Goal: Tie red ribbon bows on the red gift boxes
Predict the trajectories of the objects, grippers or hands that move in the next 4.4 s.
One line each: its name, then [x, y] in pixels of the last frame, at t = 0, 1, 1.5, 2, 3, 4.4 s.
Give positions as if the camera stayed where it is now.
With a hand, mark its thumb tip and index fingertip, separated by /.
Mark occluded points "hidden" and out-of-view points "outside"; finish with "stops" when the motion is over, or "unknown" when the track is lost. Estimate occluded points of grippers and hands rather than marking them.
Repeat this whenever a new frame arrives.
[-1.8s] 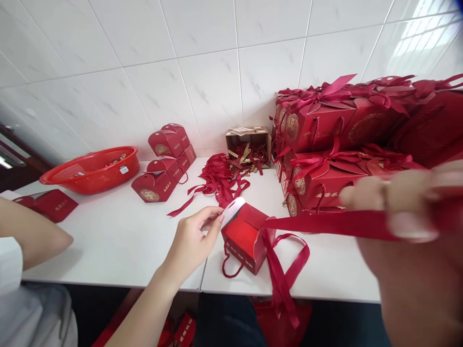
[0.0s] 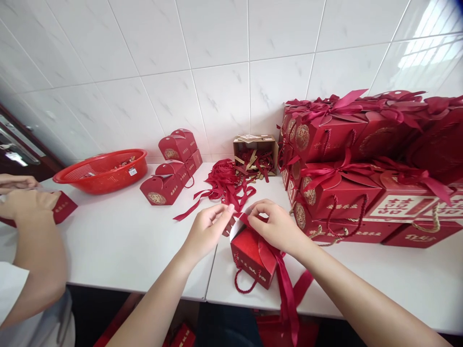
red gift box with rope handles: [255, 253] [256, 247] [257, 247] [261, 249] [268, 255] [276, 273]
red satin ribbon: [271, 248] [267, 236] [271, 238] [276, 240] [269, 240] [272, 239]
red satin ribbon: [302, 286] [305, 256] [299, 146] [286, 207] stops
left hand: [237, 209]/[237, 220] [243, 215]/[244, 213] [241, 219]/[243, 226] [241, 230]/[242, 240] [235, 272]/[236, 284] [221, 163]/[229, 161]
right hand: [252, 219]/[252, 225] [322, 237]/[304, 225] [321, 147]/[313, 122] [285, 263]/[290, 281] [303, 267]/[303, 287] [310, 161]/[303, 161]

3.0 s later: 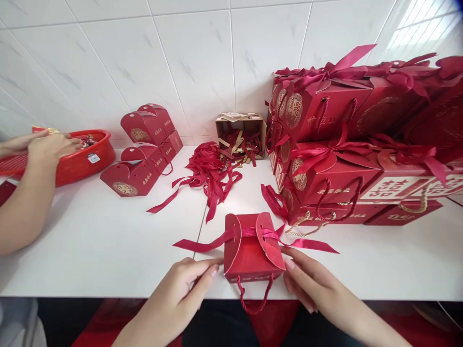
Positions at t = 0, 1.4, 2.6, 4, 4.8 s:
red gift box with rope handles: [252, 249] [253, 319] [248, 294] [254, 254] [263, 279]
red satin ribbon: [253, 232] [248, 259] [235, 200] [251, 239] [263, 241]
left hand: [215, 272]/[217, 283] [164, 138]/[180, 134] [225, 189]/[224, 228] [222, 227]/[215, 237] [242, 243]/[262, 243]
right hand: [290, 261]/[289, 280] [311, 132]/[300, 133] [276, 200]/[244, 205] [284, 231]/[303, 240] [255, 247]/[258, 255]

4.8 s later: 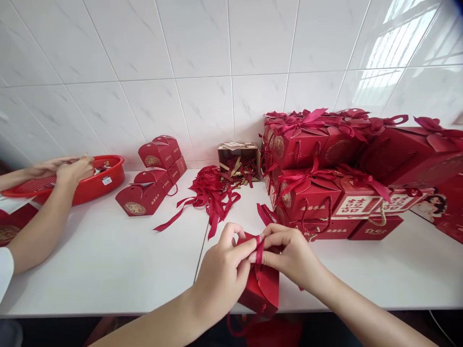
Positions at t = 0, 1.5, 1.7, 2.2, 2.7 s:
red gift box with rope handles: [259, 280] [245, 268] [247, 267] [247, 264] [390, 155]
red satin ribbon: [259, 249] [246, 251] [247, 250] [248, 252] [401, 124]
left hand: [242, 250]/[258, 251] [225, 237]/[218, 244] [221, 236]/[226, 240] [209, 240]/[211, 230] [215, 241]/[219, 236]
right hand: [253, 252]/[255, 260] [282, 268]/[286, 276] [281, 272]/[285, 277] [268, 299]/[276, 227] [371, 155]/[424, 129]

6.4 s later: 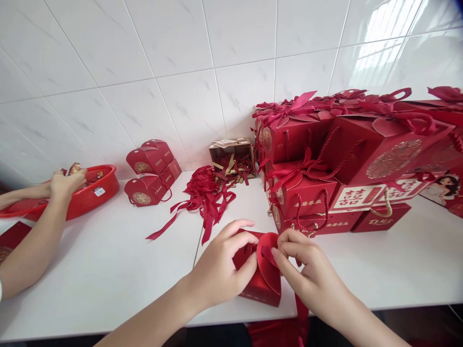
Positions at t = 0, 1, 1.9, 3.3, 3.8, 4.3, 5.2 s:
small red gift box with rounded flaps: [259, 268] [249, 271] [244, 277] [249, 277] [251, 275] [253, 274] [236, 276]
red satin ribbon: [282, 267] [269, 259] [236, 255] [261, 261] [261, 267] [262, 263] [248, 259]
left hand: [252, 253]/[261, 250] [225, 248]/[222, 240] [221, 252]/[207, 230] [235, 257]/[217, 270] [231, 257]/[213, 275] [214, 286]/[211, 311] [178, 234]/[174, 231]
right hand: [274, 248]/[291, 276] [287, 244]/[281, 255] [237, 249]/[239, 262] [288, 253]/[290, 259] [289, 263]/[289, 249] [317, 304]/[302, 305] unknown

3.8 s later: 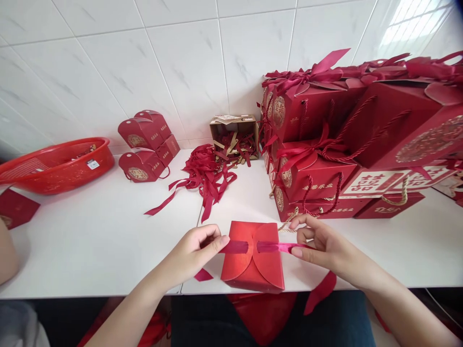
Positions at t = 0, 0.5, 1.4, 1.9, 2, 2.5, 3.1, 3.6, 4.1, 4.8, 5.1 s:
small red gift box with rounded flaps: [252, 255] [253, 254] [247, 255] [237, 273] [230, 287] [229, 305] [233, 288] [234, 279] [234, 270] [233, 270] [235, 267]
red satin ribbon: [260, 247] [262, 243] [248, 239] [237, 249] [233, 256] [233, 257] [249, 154] [229, 191] [249, 196] [234, 186] [238, 198]
left hand: [230, 236]/[211, 252] [212, 262]/[208, 284] [173, 210]/[169, 207] [175, 178]/[166, 167] [177, 147]/[175, 132] unknown
right hand: [291, 245]/[290, 231] [316, 283]/[299, 282] unknown

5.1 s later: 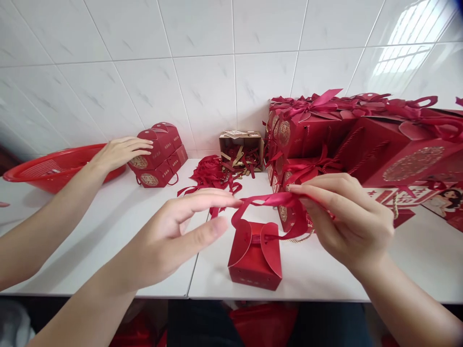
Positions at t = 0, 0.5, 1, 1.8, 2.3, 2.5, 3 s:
small red gift box with rounded flaps: [255, 254] [255, 257] [255, 253] [260, 255] [262, 266] [268, 264] [260, 244]
red satin ribbon: [257, 200] [249, 195] [255, 240] [259, 244] [260, 252] [264, 241] [261, 234]
left hand: [228, 218]/[239, 204] [221, 221]/[222, 189] [160, 254]/[163, 242] [245, 240]/[230, 232] [239, 274]/[237, 287] [259, 241]/[261, 259] [243, 238]/[258, 234]
right hand: [307, 197]/[291, 193] [310, 203]/[299, 198] [362, 263]/[364, 262] [284, 238]/[296, 239] [294, 238]/[293, 253] [278, 237]/[272, 242] [260, 234]/[261, 250]

